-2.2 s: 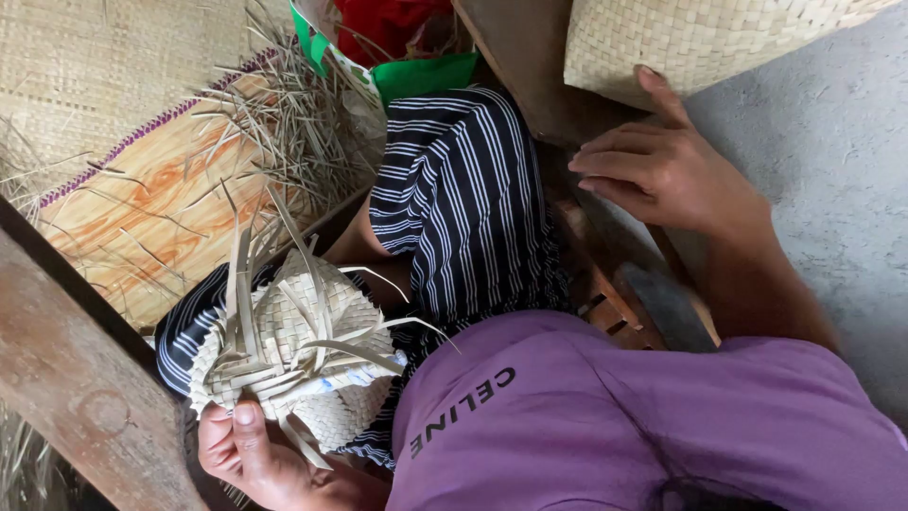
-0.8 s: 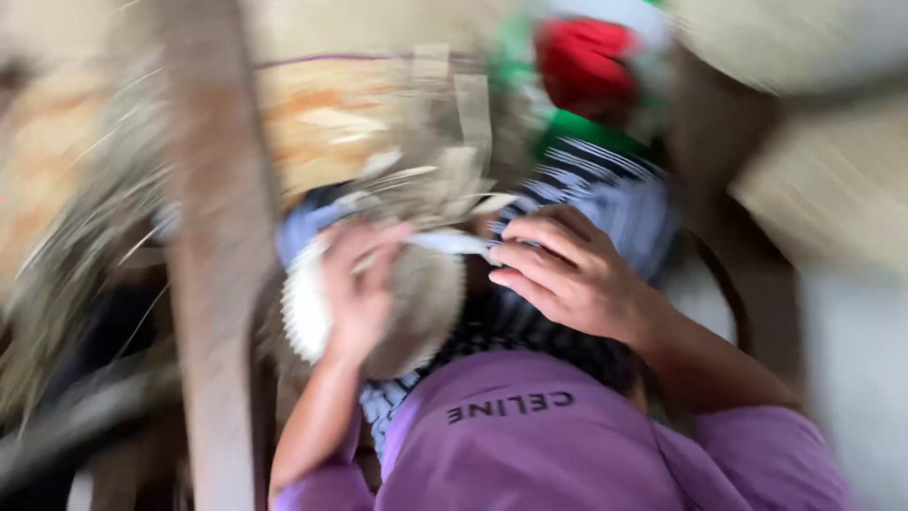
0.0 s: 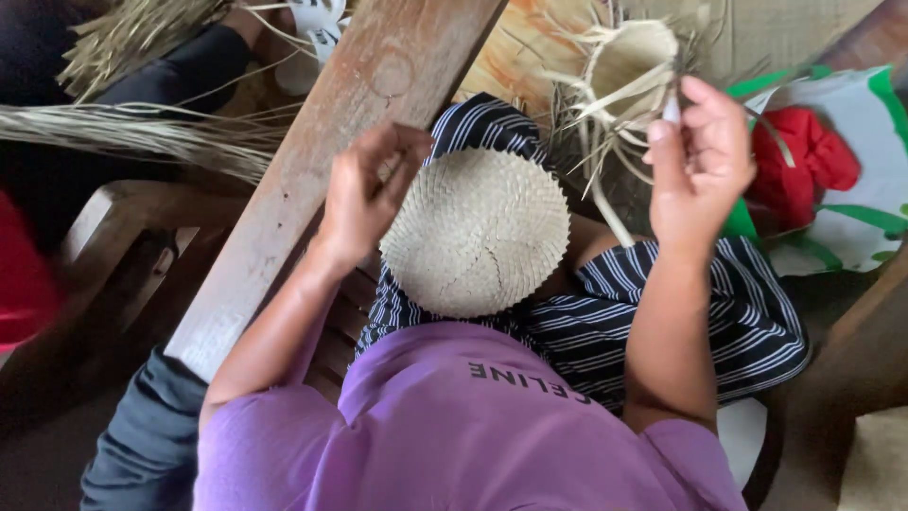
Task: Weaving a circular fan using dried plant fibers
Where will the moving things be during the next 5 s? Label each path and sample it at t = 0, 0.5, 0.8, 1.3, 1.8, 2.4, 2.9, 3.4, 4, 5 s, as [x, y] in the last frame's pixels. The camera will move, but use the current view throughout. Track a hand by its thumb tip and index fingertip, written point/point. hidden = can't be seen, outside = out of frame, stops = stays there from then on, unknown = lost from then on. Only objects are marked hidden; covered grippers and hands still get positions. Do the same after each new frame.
unfinished woven piece with loose strips: [629, 74] [680, 82] [580, 162] [529, 157] [514, 160] [505, 160] [504, 158] [507, 160] stops
small white-handled weaving tool: [672, 102] [629, 158] [551, 193] [495, 196] [498, 199] [494, 201] [493, 201] [487, 206] [499, 200] [499, 199]
left hand: [430, 151]/[430, 144] [547, 153]/[559, 130] [514, 173]/[523, 159] [466, 188]/[466, 175] [445, 179]/[445, 173] [456, 180]/[456, 170] [454, 179]/[450, 172] [457, 192]/[464, 183] [469, 202]/[474, 170] [453, 177]/[459, 171]
right hand: [659, 122]/[690, 86] [631, 165]/[647, 150] [550, 207]/[547, 181] [502, 220]/[490, 180] [500, 214]/[492, 178] [489, 214]/[485, 181] [488, 213]/[484, 176] [487, 218]/[479, 186] [497, 213]/[491, 179] [496, 211]/[490, 176]

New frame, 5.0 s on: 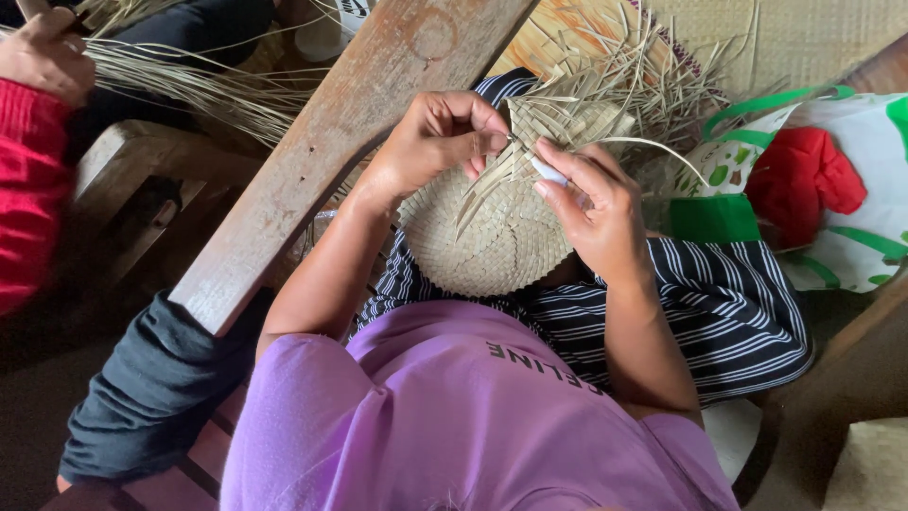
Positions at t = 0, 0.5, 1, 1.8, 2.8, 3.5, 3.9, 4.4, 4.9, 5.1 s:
unfinished woven piece with loose strips: [563, 128] [561, 124] [565, 124] [562, 135] [558, 123] [568, 107] [596, 119] [631, 136] [585, 144] [583, 143]
small white-handled weaving tool: [545, 169] [543, 168] [543, 171] [535, 188] hidden hidden [591, 188] [623, 199] [619, 216] [580, 202]
left hand: [499, 143]/[505, 138] [505, 146]/[503, 141] [508, 149]/[527, 150] [500, 159]/[489, 145] [499, 142]/[490, 136] [510, 118]/[495, 119] [536, 131]/[521, 142] [568, 172]/[573, 151] [527, 139]/[532, 121] [535, 146]/[535, 128]
right hand: [539, 181]/[540, 144] [540, 181]/[539, 144] [537, 184]/[537, 148] [533, 194]/[529, 177] [549, 210]/[527, 158] [568, 223]/[566, 187] [551, 185]/[566, 181] [583, 191]/[583, 203] [594, 206]/[601, 207] [585, 217]/[581, 172]

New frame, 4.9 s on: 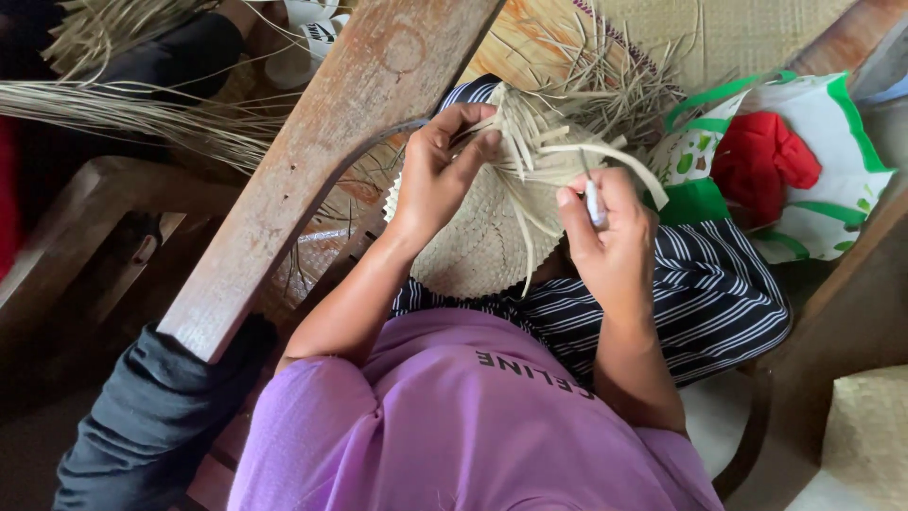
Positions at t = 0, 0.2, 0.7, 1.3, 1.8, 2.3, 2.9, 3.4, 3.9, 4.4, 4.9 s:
unfinished woven piece with loose strips: [553, 135] [552, 134] [541, 136] [534, 127] [539, 128] [539, 136] [527, 143] [527, 145] [525, 148] [526, 147] [515, 146]
small white-handled weaving tool: [593, 199] [554, 187] hidden hidden hidden [520, 184] [509, 181] [508, 179] [507, 177] [505, 175] [494, 182]
left hand: [499, 136]/[502, 118] [507, 142]/[505, 125] [492, 144]/[492, 121] [484, 134]/[487, 127] [500, 144]/[500, 137] [499, 145]/[501, 132] [482, 148]/[495, 141] [472, 153]/[487, 144] [476, 155]/[489, 157] [483, 163]/[494, 164] [451, 172]/[466, 158]
right hand: [569, 192]/[575, 192] [561, 200]/[552, 158] [544, 196]/[514, 144] [532, 183]/[508, 144] [539, 187]/[515, 145] [530, 182]/[513, 146] [519, 183]/[498, 154] [532, 196]/[494, 154] [522, 191]/[493, 159] [510, 179]/[498, 156] [496, 192]/[493, 164]

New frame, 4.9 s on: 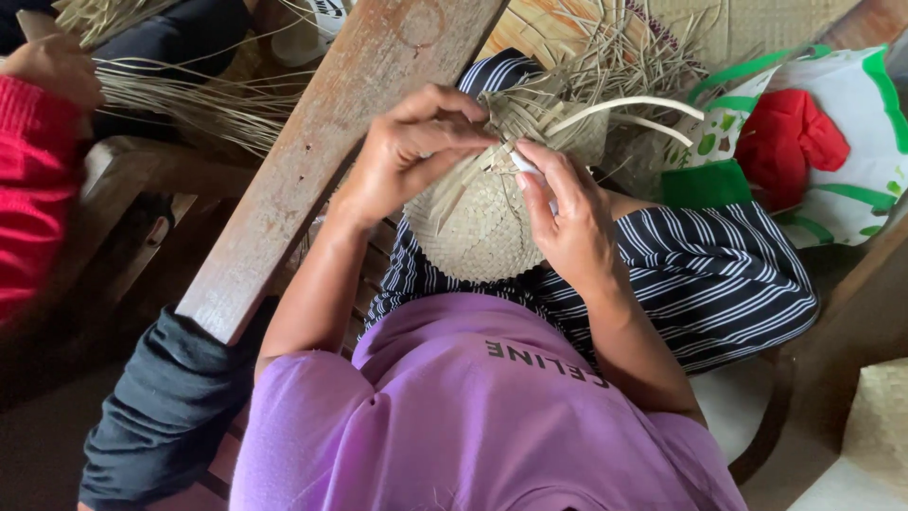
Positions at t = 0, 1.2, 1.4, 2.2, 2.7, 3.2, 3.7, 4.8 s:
unfinished woven piece with loose strips: [546, 125] [546, 125] [546, 125] [553, 127] [549, 132] [553, 132] [562, 128] [565, 135]
small white-handled weaving tool: [522, 163] [519, 162] [516, 162] [525, 170] [521, 169] hidden hidden [609, 229]
left hand: [479, 153]/[496, 138] [490, 139]/[486, 132] [486, 141]/[482, 134] [499, 144]/[498, 127] [494, 145]/[485, 96] [495, 141]/[502, 132] [513, 116]/[529, 94] [518, 142]/[509, 89]
right hand: [524, 174]/[521, 144] [522, 178]/[515, 144] [517, 181]/[512, 149] [525, 181]/[525, 157] [544, 185]/[519, 155] [546, 205]/[521, 159] [576, 230]/[543, 178] [565, 225]/[569, 211]

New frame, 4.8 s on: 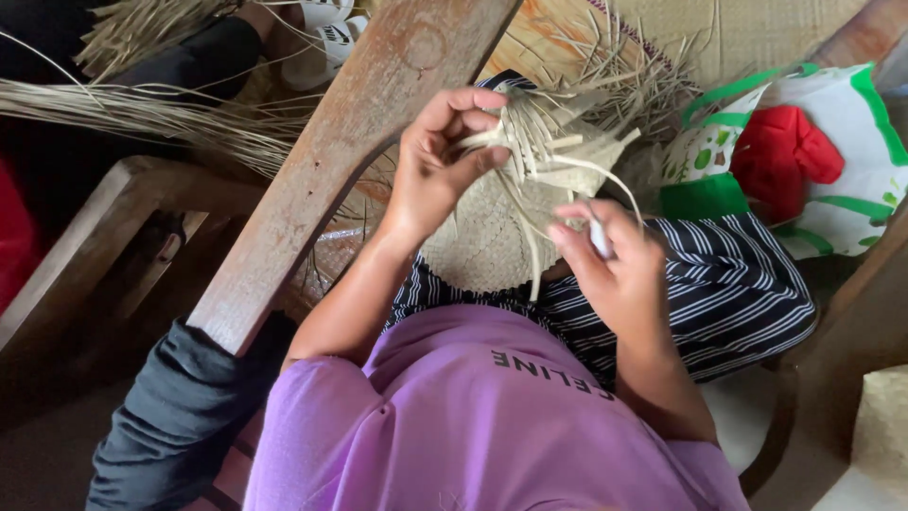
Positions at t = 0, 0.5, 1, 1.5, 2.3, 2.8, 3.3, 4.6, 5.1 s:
unfinished woven piece with loose strips: [553, 146] [533, 145] [549, 135] [541, 144] [520, 163] [523, 151] [550, 129] [579, 55] [627, 51]
small white-handled weaving tool: [599, 234] [534, 216] [570, 176] [545, 196] [515, 209] [517, 192] hidden hidden hidden
left hand: [510, 153]/[500, 104] [477, 121]/[467, 104] [510, 149]/[502, 84] [512, 147]/[511, 111] [483, 179]/[485, 163] [476, 135]/[484, 167] [500, 149]/[516, 117] [533, 64]/[537, 46] [580, 80]/[583, 52]
right hand: [557, 231]/[561, 218] [506, 210]/[510, 220] [528, 175]/[559, 162] [520, 188]/[547, 218] [482, 206]/[500, 208] [495, 186]/[513, 205] [553, 202]/[528, 141] [575, 150]/[551, 75] [634, 151]/[604, 82]

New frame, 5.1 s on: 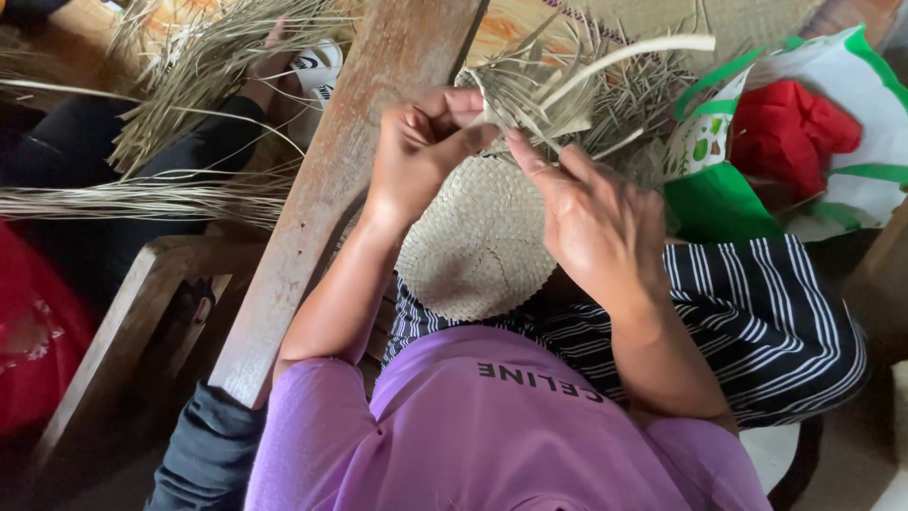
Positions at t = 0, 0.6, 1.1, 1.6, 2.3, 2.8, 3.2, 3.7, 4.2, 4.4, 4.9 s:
unfinished woven piece with loose strips: [531, 99] [547, 110] [527, 120] [536, 139] [519, 149] [516, 154] [511, 158] [494, 165] [491, 166] stops
small white-handled weaving tool: hidden hidden hidden hidden [505, 199] [499, 185] [491, 195] [476, 197] [478, 197] [475, 197] [471, 203]
left hand: [494, 131]/[490, 107] [494, 125]/[489, 100] [477, 151]/[473, 124] [495, 157]/[509, 144] [468, 162]/[478, 155] [466, 167]/[474, 176] [468, 184]/[456, 197] [428, 193]/[438, 181] [428, 193]/[425, 185] [438, 184]/[438, 175] [441, 192]/[441, 163]
right hand: [563, 185]/[516, 129] [538, 168]/[506, 127] [515, 172]/[484, 137] [549, 197]/[504, 157] [509, 192]/[478, 170] [499, 195]/[486, 173] [483, 205]/[476, 161] [470, 212]/[456, 177] [471, 214]/[456, 178] [468, 213]/[455, 179] [462, 219]/[450, 186]

